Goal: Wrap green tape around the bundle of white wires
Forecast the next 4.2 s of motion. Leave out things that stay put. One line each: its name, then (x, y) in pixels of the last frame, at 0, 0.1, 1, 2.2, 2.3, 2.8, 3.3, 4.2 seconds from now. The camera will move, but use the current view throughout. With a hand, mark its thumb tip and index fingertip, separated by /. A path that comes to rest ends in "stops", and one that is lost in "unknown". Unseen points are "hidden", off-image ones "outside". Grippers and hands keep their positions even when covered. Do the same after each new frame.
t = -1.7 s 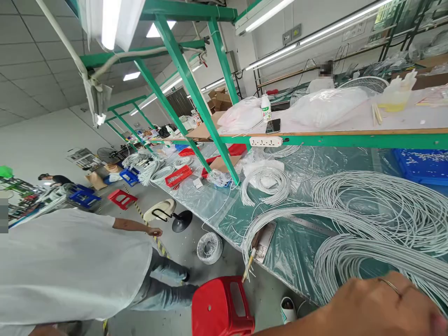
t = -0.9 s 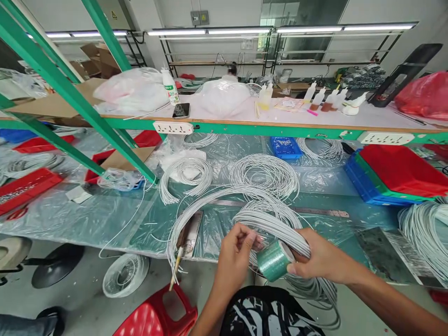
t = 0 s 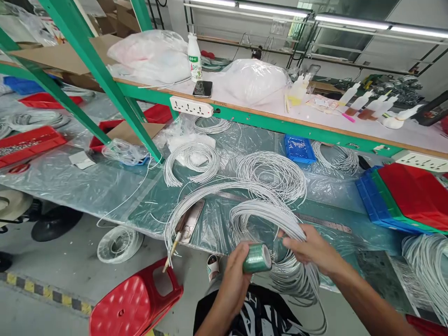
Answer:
roll of green tape: (257, 259) (253, 273) (251, 272) (254, 275) stops
bundle of white wires: (283, 224) (285, 220) (248, 242) (251, 246) (251, 245) (245, 243) (246, 243) (253, 236)
left hand: (248, 243)/(254, 243) (250, 250)/(254, 249) (251, 253)/(257, 246) (253, 258)/(258, 246) (253, 258)/(259, 244) (250, 259)/(259, 240) (248, 260)/(252, 253) (254, 288)/(254, 259)
right hand: (279, 244)/(281, 240) (282, 235)/(289, 237) (265, 258)/(264, 258) (268, 265)/(261, 255) (264, 265)/(258, 251) (253, 251)/(258, 233) (251, 251)/(263, 253) (256, 243)/(266, 244)

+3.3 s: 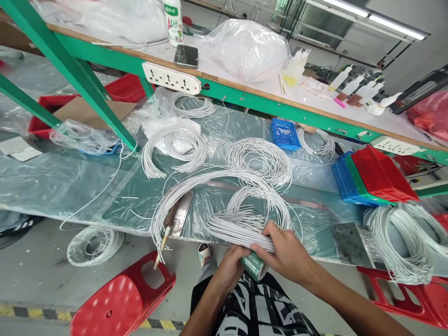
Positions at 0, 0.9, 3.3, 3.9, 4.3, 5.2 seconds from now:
roll of green tape: (254, 265) (258, 263) (258, 254) (260, 265) (258, 267) (255, 219)
bundle of white wires: (246, 233) (253, 226) hidden (257, 224) (255, 221) (264, 255)
left hand: (250, 250)/(252, 242) (258, 277)/(256, 249) (279, 270)/(266, 233) (270, 278)/(253, 247) (264, 278)/(242, 241) (265, 223)/(250, 209)
right hand: (254, 241)/(265, 241) (257, 232)/(266, 232) unknown

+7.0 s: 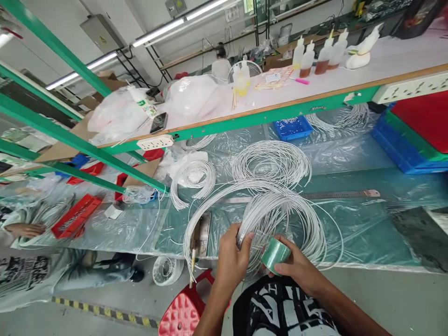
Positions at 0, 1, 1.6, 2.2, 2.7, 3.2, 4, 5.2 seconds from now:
roll of green tape: (276, 255) (266, 234) (249, 228) (243, 236) (242, 243) (241, 249) (258, 259) (273, 314)
bundle of white wires: (260, 217) (272, 247) (270, 256) (260, 258) (257, 267) (251, 232) (247, 231) (249, 226)
left hand: (251, 232)/(251, 232) (265, 254)/(270, 242) (262, 268)/(254, 252) (240, 262)/(246, 250) (233, 273)/(244, 253) (228, 241)/(230, 232) (244, 237)/(247, 244) (242, 218)/(237, 223)
right hand: (273, 264)/(267, 240) (258, 244)/(276, 239) (246, 240)/(235, 219) (237, 240)/(230, 231) (239, 248)/(238, 251) (252, 267)/(242, 225) (245, 255)/(247, 248) (254, 276)/(257, 271)

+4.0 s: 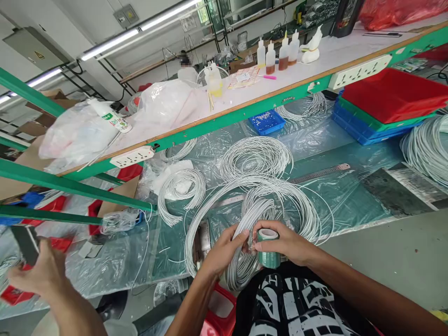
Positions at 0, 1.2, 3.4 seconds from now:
roll of green tape: (268, 247) (295, 295) (262, 230)
bundle of white wires: (251, 224) (250, 222) (169, 197)
left hand: (250, 230)/(253, 237) (241, 216)/(238, 221) (182, 191)/(181, 191)
right hand: (255, 247)/(255, 240) (268, 266)/(269, 260) (259, 218)/(266, 219)

